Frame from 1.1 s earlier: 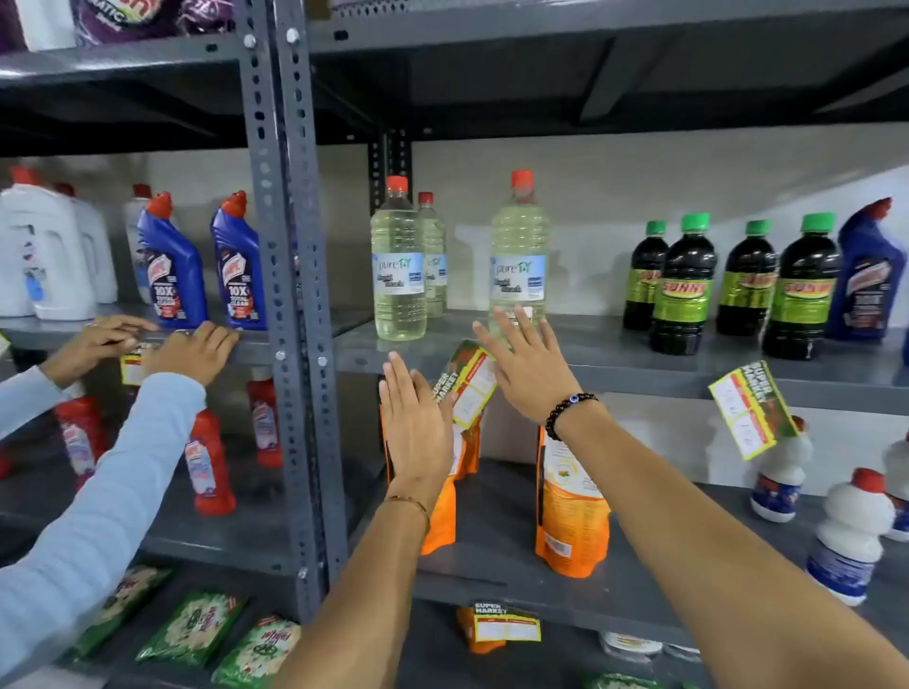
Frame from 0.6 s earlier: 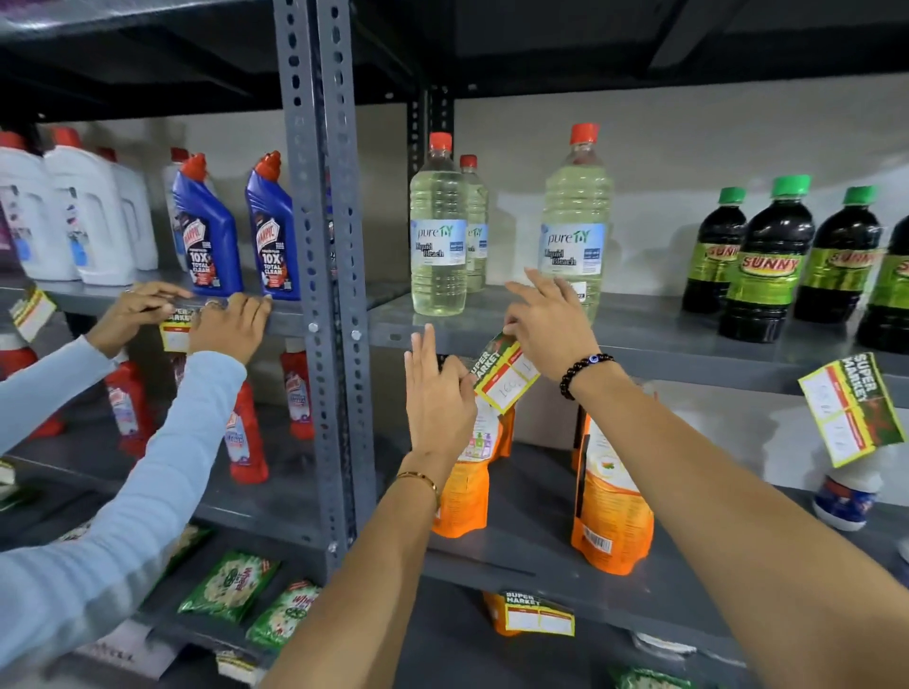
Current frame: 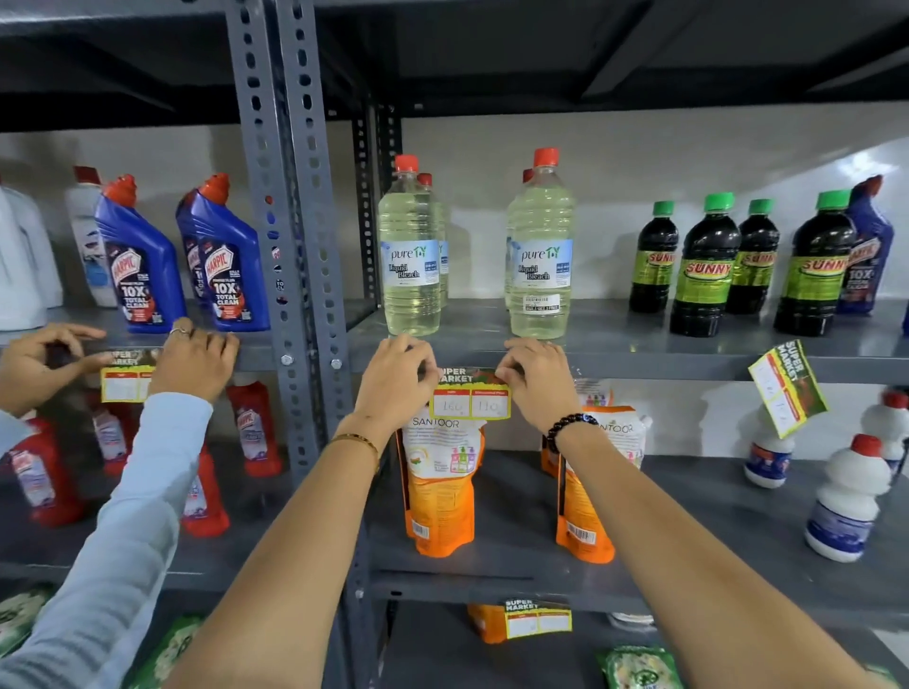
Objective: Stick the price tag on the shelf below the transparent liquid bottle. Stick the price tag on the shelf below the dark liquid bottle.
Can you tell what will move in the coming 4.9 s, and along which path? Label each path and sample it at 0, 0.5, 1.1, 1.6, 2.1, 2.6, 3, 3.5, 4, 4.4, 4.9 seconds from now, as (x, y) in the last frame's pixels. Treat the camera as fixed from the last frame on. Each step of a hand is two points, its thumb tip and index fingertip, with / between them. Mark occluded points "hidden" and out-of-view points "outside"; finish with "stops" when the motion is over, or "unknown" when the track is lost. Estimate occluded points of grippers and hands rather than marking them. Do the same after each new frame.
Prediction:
yellow supermarket price tag: (788, 386) (788, 386) (788, 386) (788, 386) (788, 386) (786, 395) (817, 413) (822, 390) (819, 390) (835, 389) (821, 387)
left hand: (436, 368)/(429, 377) (438, 348)/(431, 353) (469, 349)/(425, 339) (470, 348)/(426, 334) (740, 367)/(735, 318) (794, 351)/(783, 342) (791, 378)/(789, 384) (788, 356)/(790, 361) (807, 360)/(774, 331) (806, 366)/(785, 326) outside
right hand: (504, 368)/(501, 374) (503, 349)/(501, 358) (478, 351)/(508, 322) (488, 360)/(509, 320) (818, 382)/(822, 370) (821, 401)/(820, 402) (865, 388)/(853, 390) (857, 357)/(863, 364) (836, 355)/(868, 336) (876, 358)/(887, 326) outside

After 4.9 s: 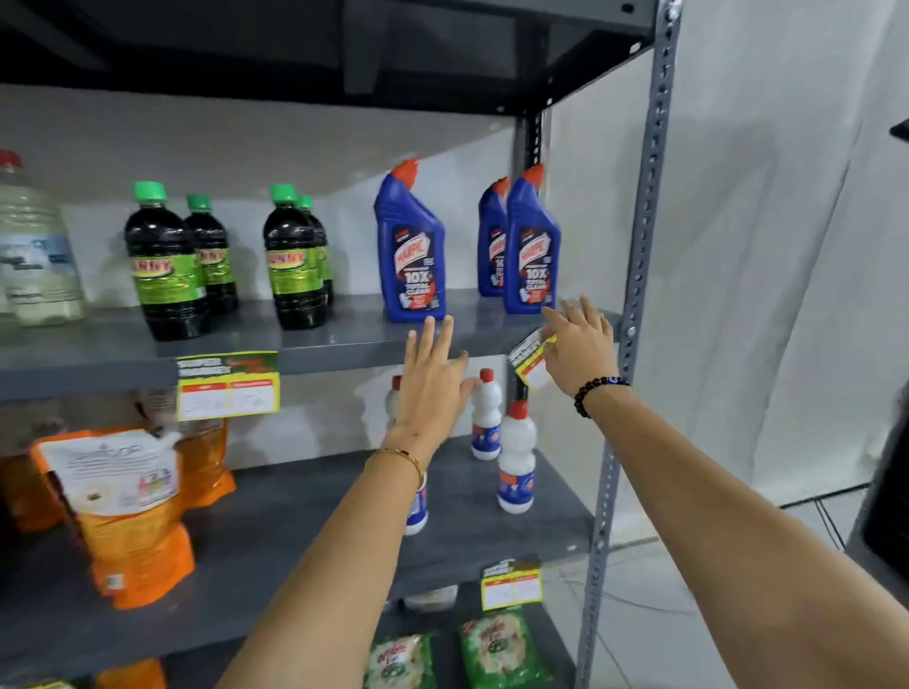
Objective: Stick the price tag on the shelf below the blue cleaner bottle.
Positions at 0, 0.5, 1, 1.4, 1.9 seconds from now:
yellow supermarket price tag: (534, 357) (536, 358) (521, 369) (501, 364) (499, 359)
left hand: (476, 372)/(463, 348) (514, 354)/(499, 353) (496, 350)/(488, 356) (475, 340)/(467, 345) (476, 328)/(461, 330)
right hand: (551, 339)/(548, 304) (557, 324)/(553, 316) (546, 349)/(545, 350) (526, 342)/(527, 346) (518, 333)/(538, 322)

